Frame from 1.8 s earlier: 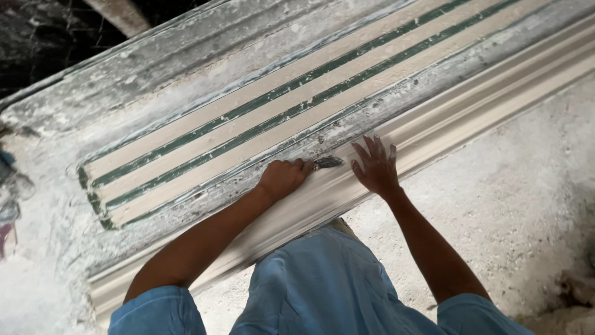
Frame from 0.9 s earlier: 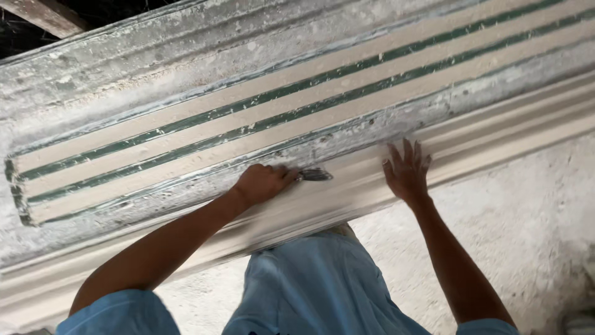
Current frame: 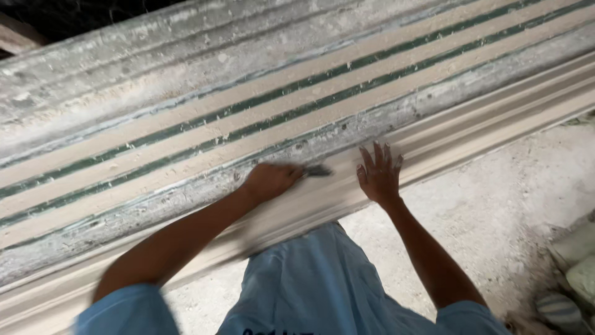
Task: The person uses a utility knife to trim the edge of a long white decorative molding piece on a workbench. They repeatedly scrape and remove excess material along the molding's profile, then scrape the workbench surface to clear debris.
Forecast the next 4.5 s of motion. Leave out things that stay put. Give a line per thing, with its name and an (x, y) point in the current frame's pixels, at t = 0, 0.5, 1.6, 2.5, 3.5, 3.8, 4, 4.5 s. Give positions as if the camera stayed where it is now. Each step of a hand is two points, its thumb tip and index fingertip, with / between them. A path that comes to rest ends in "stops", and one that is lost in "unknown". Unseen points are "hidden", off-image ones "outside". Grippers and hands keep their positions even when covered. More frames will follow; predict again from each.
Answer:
small knife with dark handle and metal blade: (309, 171) (334, 160) (359, 151) (363, 149) (439, 120) (459, 113) (451, 115) (488, 100)
left hand: (294, 177)/(302, 168) (319, 166)/(323, 161) (341, 157)/(346, 151) (344, 153)/(356, 147) (423, 124)/(427, 119) (439, 120)/(443, 113) (436, 118)/(439, 114) (475, 105)/(477, 101)
right hand: (358, 164)/(362, 144) (357, 165)/(360, 144) (415, 143)/(420, 124) (451, 135)/(462, 119) (477, 122)/(475, 107) (481, 118)/(484, 101) (490, 115)/(491, 97) (514, 98)/(510, 85)

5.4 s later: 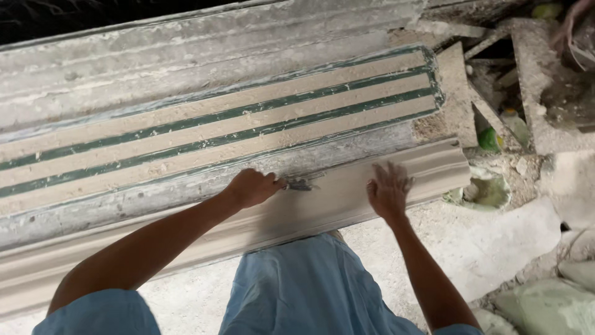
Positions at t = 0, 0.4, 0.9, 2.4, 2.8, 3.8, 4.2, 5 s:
small knife with dark handle and metal blade: (291, 185) (327, 176) (356, 170) (393, 156) (399, 159) (168, 331) (130, 321) outside
left hand: (272, 187)/(284, 178) (311, 177)/(317, 173) (340, 172)/(344, 167) (385, 155)/(387, 150) (401, 166)/(398, 155) (188, 334)/outside (147, 324)/(137, 327) outside
right hand: (366, 182)/(370, 163) (373, 181)/(379, 161) (380, 179)/(392, 158) (428, 162)/(437, 151) (432, 163)/(446, 149) (205, 225)/(211, 224) (118, 248)/(115, 246) outside

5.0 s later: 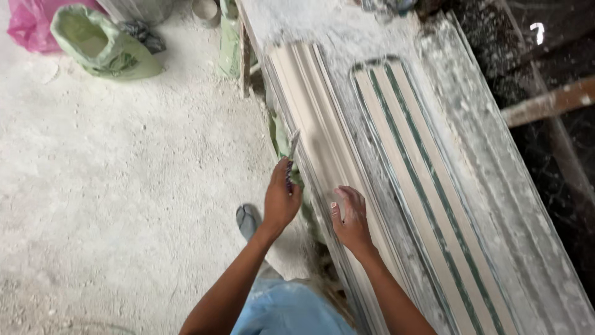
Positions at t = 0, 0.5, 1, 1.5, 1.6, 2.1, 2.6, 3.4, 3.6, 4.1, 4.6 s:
small knife with dark handle and metal blade: (291, 158) (293, 127) (286, 115) (291, 132) (282, 111) (273, 92) (272, 92) (253, 95) (239, 140) (265, 84) (221, 82)
left hand: (292, 185)/(283, 161) (305, 159)/(291, 135) (299, 143)/(286, 127) (303, 154)/(286, 125) (285, 136)/(279, 121) (277, 116)/(271, 98) (276, 119)/(271, 98) (258, 116)/(243, 98) (242, 157)/(233, 144) (259, 81)/(259, 97) (221, 77)/(217, 93)
right hand: (333, 201)/(336, 187) (317, 174)/(330, 153) (313, 176)/(325, 155) (312, 174)/(324, 154) (312, 174)/(323, 154) (310, 175)/(322, 155) (311, 174)/(322, 155) (309, 176)/(321, 156) (310, 178)/(321, 157) (316, 138)/(323, 128) (282, 100)/(293, 97)

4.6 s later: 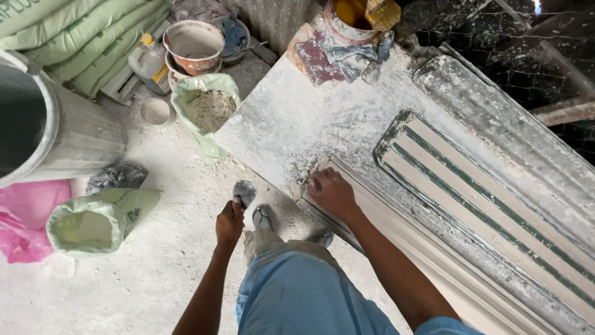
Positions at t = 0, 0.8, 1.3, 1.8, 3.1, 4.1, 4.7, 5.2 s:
small knife with dark handle and metal blade: (241, 199) (301, 195) (304, 194) (297, 200) (296, 203) (294, 227) (310, 214) (333, 223)
left hand: (239, 197)/(243, 209) (289, 217)/(290, 207) (297, 210)/(296, 206) (293, 217)/(291, 209) (289, 221)/(290, 209) (285, 238)/(287, 224) (287, 218)/(297, 217) (307, 223)/(320, 221)
right hand: (309, 188)/(314, 176) (314, 173)/(306, 179) (319, 195)/(305, 177) (307, 206)/(325, 174) (303, 208)/(322, 179) (375, 226)/(385, 216) (384, 260)/(420, 278) (387, 272)/(414, 273)

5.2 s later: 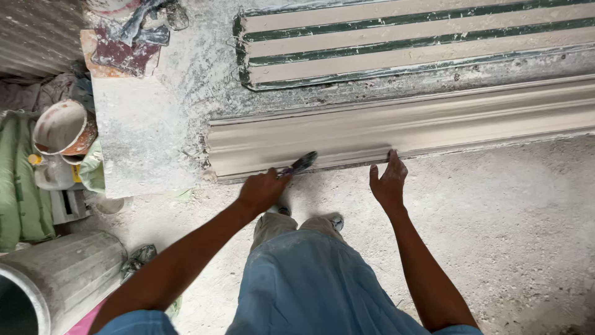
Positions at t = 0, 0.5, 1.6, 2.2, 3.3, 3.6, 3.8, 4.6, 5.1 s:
small knife with dark handle and metal blade: (296, 167) (337, 158) (365, 155) (320, 175) (369, 154) (477, 146) (438, 154) (432, 140) (475, 140)
left hand: (275, 185)/(285, 174) (320, 170)/(332, 159) (351, 176)/(358, 167) (305, 193)/(310, 186) (362, 169)/(363, 160) (466, 164)/(468, 158) (422, 174)/(427, 164) (426, 154)/(429, 145) (469, 153)/(469, 146)
right hand: (372, 165)/(394, 146) (379, 166)/(395, 143) (427, 190)/(432, 180) (442, 165)/(461, 150) (507, 150)/(532, 140) (506, 147)/(526, 138) (522, 160)/(531, 153) (587, 160)/(587, 153) (578, 132)/outside

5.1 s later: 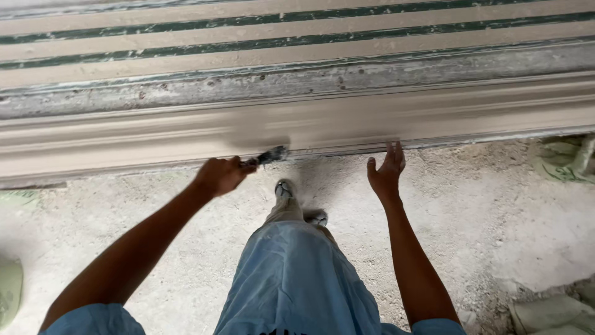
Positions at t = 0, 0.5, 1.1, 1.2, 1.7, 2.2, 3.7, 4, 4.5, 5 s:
small knife with dark handle and metal blade: (261, 159) (281, 162) (263, 169) (280, 167) (373, 146) (421, 149) (446, 149) (518, 140) (564, 137) (563, 134)
left hand: (250, 172)/(259, 166) (265, 176)/(275, 170) (246, 183)/(258, 177) (265, 181)/(274, 174) (367, 161)/(357, 159) (414, 165)/(404, 163) (440, 163)/(442, 158) (516, 151)/(493, 157) (556, 154)/(557, 145) (551, 152)/(544, 151)
right hand: (367, 155)/(387, 136) (386, 159)/(405, 144) (401, 165)/(415, 150) (400, 163)/(410, 151) (461, 153)/(481, 135) (468, 149)/(486, 133) (567, 154)/(587, 141) (578, 140)/outside (585, 144)/outside (581, 142)/(592, 128)

